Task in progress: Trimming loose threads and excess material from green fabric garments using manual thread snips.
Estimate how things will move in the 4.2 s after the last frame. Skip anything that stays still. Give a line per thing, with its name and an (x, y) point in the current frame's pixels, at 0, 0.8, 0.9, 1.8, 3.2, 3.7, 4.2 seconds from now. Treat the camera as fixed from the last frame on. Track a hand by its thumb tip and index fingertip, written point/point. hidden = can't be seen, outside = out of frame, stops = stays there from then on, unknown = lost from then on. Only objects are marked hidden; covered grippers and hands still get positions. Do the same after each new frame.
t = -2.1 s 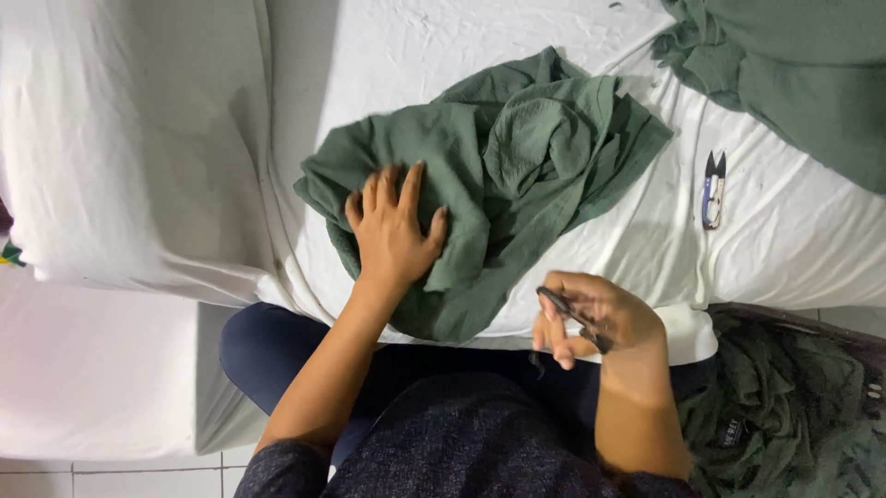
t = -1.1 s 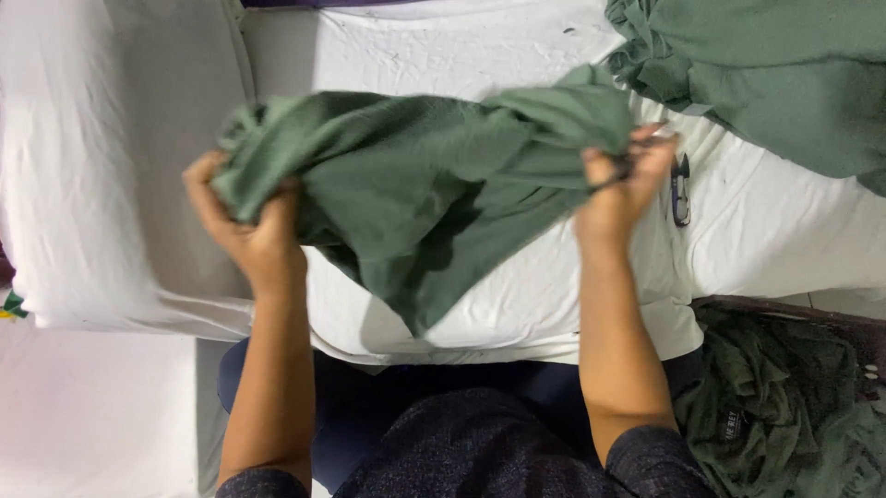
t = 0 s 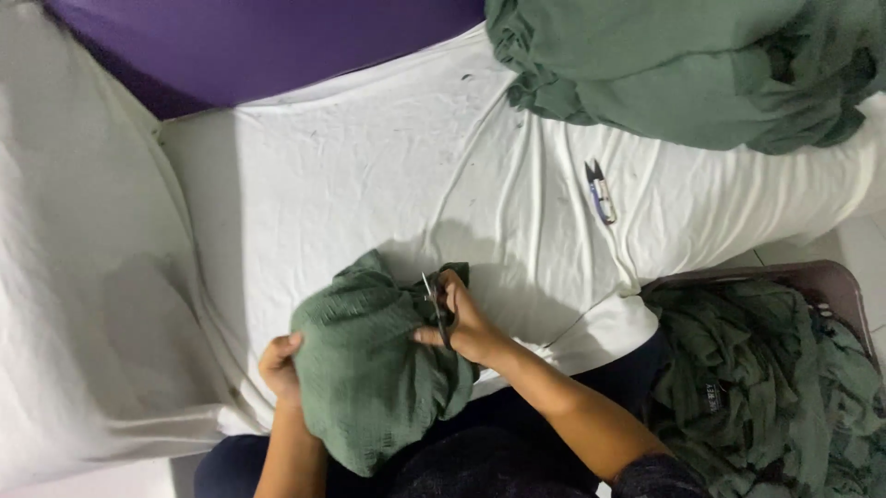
black-handled scissors: (439, 304) (598, 213) (554, 285) (754, 350) (746, 337) (535, 245) (563, 277)
green garment with black tag: hidden hidden hidden (743, 366) (420, 253) (424, 258) (417, 234)
left hand: (302, 330)/(311, 318) (386, 289)/(398, 266) (419, 303)/(430, 281) (630, 383)/(660, 381) (402, 222)/(379, 199) (290, 231)/(272, 214) (334, 265)/(340, 260)
right hand: (404, 339)/(426, 289) (582, 224)/(590, 197) (525, 280)/(557, 260) (748, 361)/(780, 361) (663, 310)/(730, 309) (507, 250)/(543, 219) (533, 266)/(561, 256)

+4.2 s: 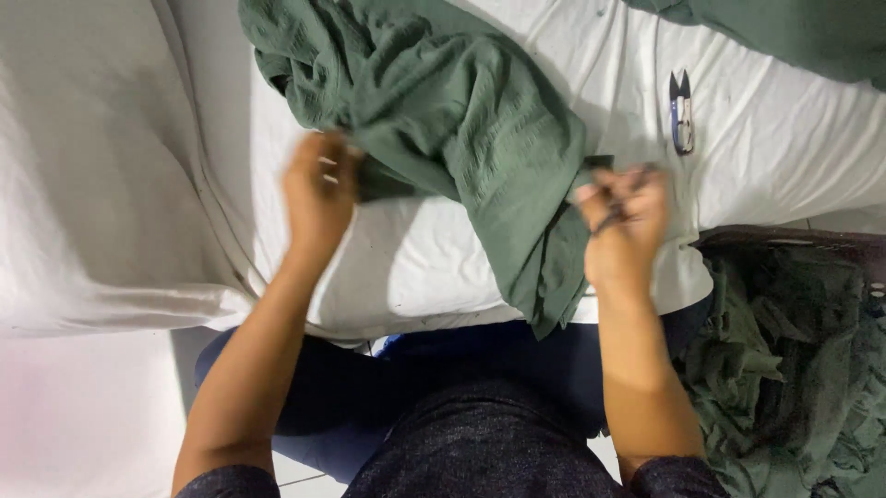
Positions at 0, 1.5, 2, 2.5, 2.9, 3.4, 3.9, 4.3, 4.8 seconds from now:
black-handled scissors: (619, 203) (524, 199) (646, 146) (561, 169) (500, 201) (634, 176) (864, 43) (790, 151) (610, 164)
green garment with black tag: (450, 125) (402, 109) (432, 142) (398, 114) (396, 115) (407, 139) (423, 109) (412, 139) (410, 145)
left hand: (345, 150)/(352, 143) (413, 234)/(402, 168) (317, 155)/(318, 150) (429, 227)/(401, 178) (408, 210)/(411, 206) (358, 228)/(361, 202) (20, 60)/(9, 68) (150, 202)/(178, 194) (375, 262)/(344, 181)
right hand: (583, 185)/(623, 177) (493, 194)/(528, 177) (577, 128)/(599, 122) (521, 165)/(544, 152) (458, 207)/(507, 173) (569, 170)/(632, 164) (778, 21)/(859, 33) (720, 138)/(774, 138) (560, 164)/(616, 134)

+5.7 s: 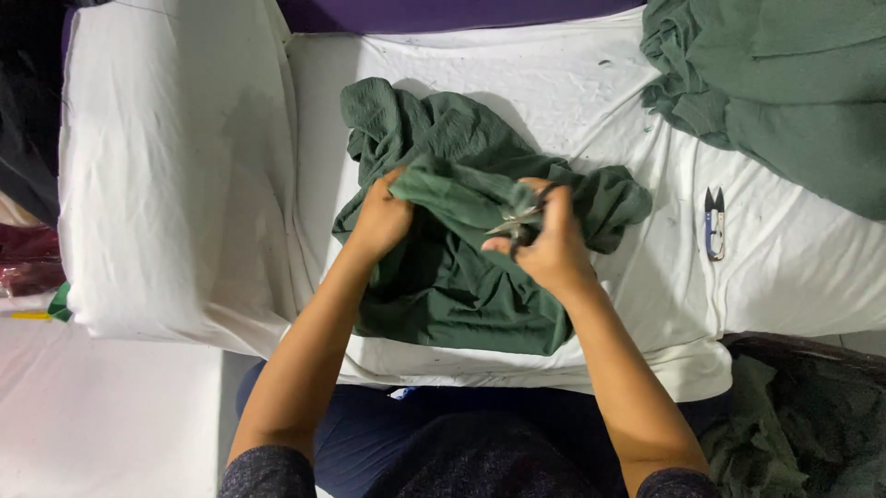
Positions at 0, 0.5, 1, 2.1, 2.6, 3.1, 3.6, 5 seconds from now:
black-handled scissors: (516, 221) (587, 208) (695, 159) (590, 280) (663, 284) (596, 264) (529, 184) (589, 248)
green garment with black tag: (464, 221) (475, 233) (507, 232) (480, 223) (480, 232) (468, 232) stops
left hand: (419, 198)/(427, 171) (447, 238)/(440, 194) (432, 212)/(432, 179) (437, 251)/(416, 225) (360, 172)/(372, 171) (325, 216)/(295, 201) (424, 277)/(421, 277) (329, 262)/(336, 262)
right hand: (487, 243)/(531, 195) (526, 228)/(550, 176) (632, 185)/(681, 102) (557, 270)/(577, 268) (603, 274)/(652, 267) (557, 245)/(591, 241) (514, 202)/(534, 182) (559, 250)/(594, 244)

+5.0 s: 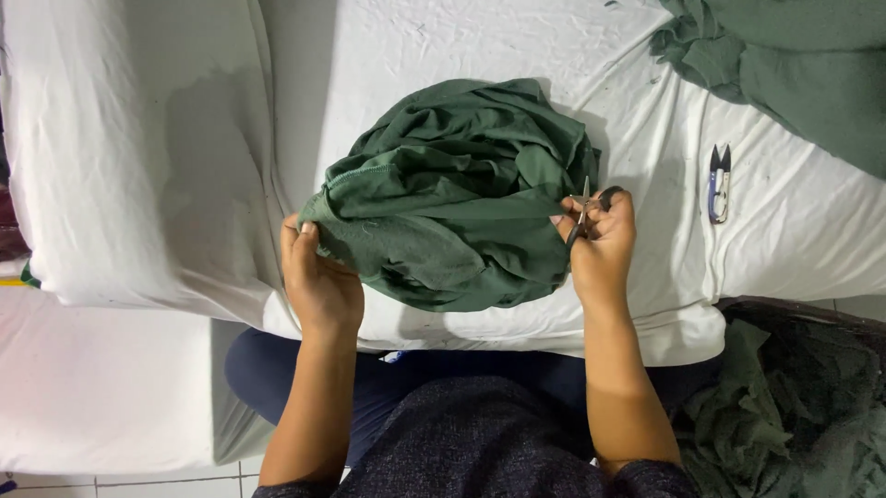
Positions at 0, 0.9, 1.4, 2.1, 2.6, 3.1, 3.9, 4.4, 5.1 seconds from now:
black-handled scissors: (586, 210) (507, 163) (698, 206) (560, 193) (496, 194) (578, 173) (630, 179) (536, 219) (675, 169)
green garment with black tag: (454, 194) (455, 193) (469, 197) (459, 194) (458, 195) (458, 190) (476, 208) (463, 221) (461, 199)
left hand: (308, 226)/(315, 226) (431, 192)/(420, 157) (411, 155)/(421, 151) (423, 217)/(436, 196) (437, 238)/(422, 203) (453, 225)/(444, 207) (494, 168)/(489, 154) (491, 107)/(500, 90) (378, 222)/(349, 202)
right hand: (554, 213)/(591, 206) (505, 181)/(529, 164) (614, 184)/(663, 189) (513, 188)/(560, 178) (489, 212)/(510, 190) (524, 190)/(539, 179) (555, 174)/(603, 173) (493, 227)/(551, 199) (643, 148)/(688, 155)

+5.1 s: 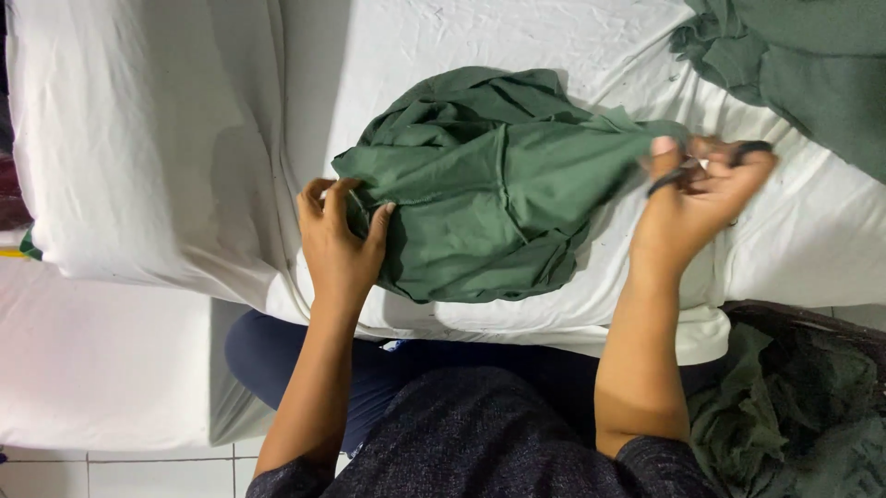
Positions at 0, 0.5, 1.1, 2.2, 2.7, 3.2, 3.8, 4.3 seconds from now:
black-handled scissors: (699, 165) (570, 225) (700, 192) (503, 210) (593, 168) (555, 215) (500, 191) (522, 196)
green garment with black tag: (478, 187) (463, 169) (481, 187) (466, 166) (469, 176) (474, 174) (461, 180) (462, 182)
left hand: (390, 207)/(362, 185) (496, 269)/(502, 248) (400, 184)/(409, 175) (384, 58)/(418, 49) (450, 202)/(426, 170) (453, 192)/(442, 160) (386, 212)/(359, 178) (398, 179)/(405, 184)
right hand: (667, 142)/(715, 151) (510, 219)/(553, 212) (638, 176)/(677, 184) (478, 221)/(526, 188) (562, 154)/(596, 153) (512, 178)/(543, 190) (486, 203)/(499, 184) (467, 197)/(516, 182)

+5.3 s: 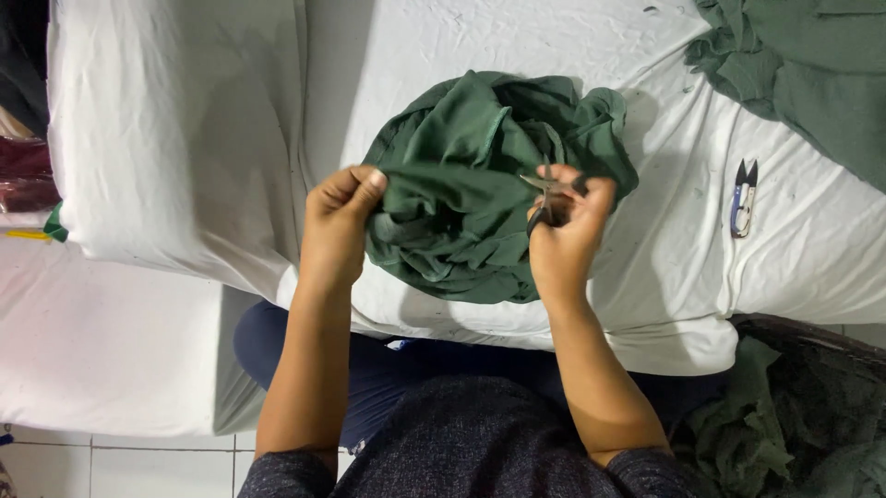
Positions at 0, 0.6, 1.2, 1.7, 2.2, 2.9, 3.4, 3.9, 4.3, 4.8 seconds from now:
black-handled scissors: (550, 190) (611, 203) (648, 202) (636, 64) (656, 198) (728, 233) (577, 225) (582, 249) (587, 268) (723, 252)
green garment with black tag: (478, 187) (483, 189) (498, 189) (489, 179) (478, 187) (489, 193) (479, 196) (466, 139) (473, 150) (475, 154)
left hand: (385, 179)/(391, 186) (397, 134)/(408, 152) (463, 208)/(454, 144) (378, 161)/(385, 160) (327, 220)/(321, 213) (379, 174)/(373, 166) (383, 200)/(384, 153) (297, 33)/(286, 39) (388, 281)/(375, 214) (346, 238)/(317, 209)
right hand: (535, 208)/(565, 186) (551, 192)/(594, 190) (590, 171)/(654, 144) (576, 76)/(648, 12) (621, 179)/(664, 179) (676, 211)/(716, 229) (566, 235)/(597, 201) (663, 60)/(734, 13) (559, 295)/(571, 244) (648, 234)/(711, 231)

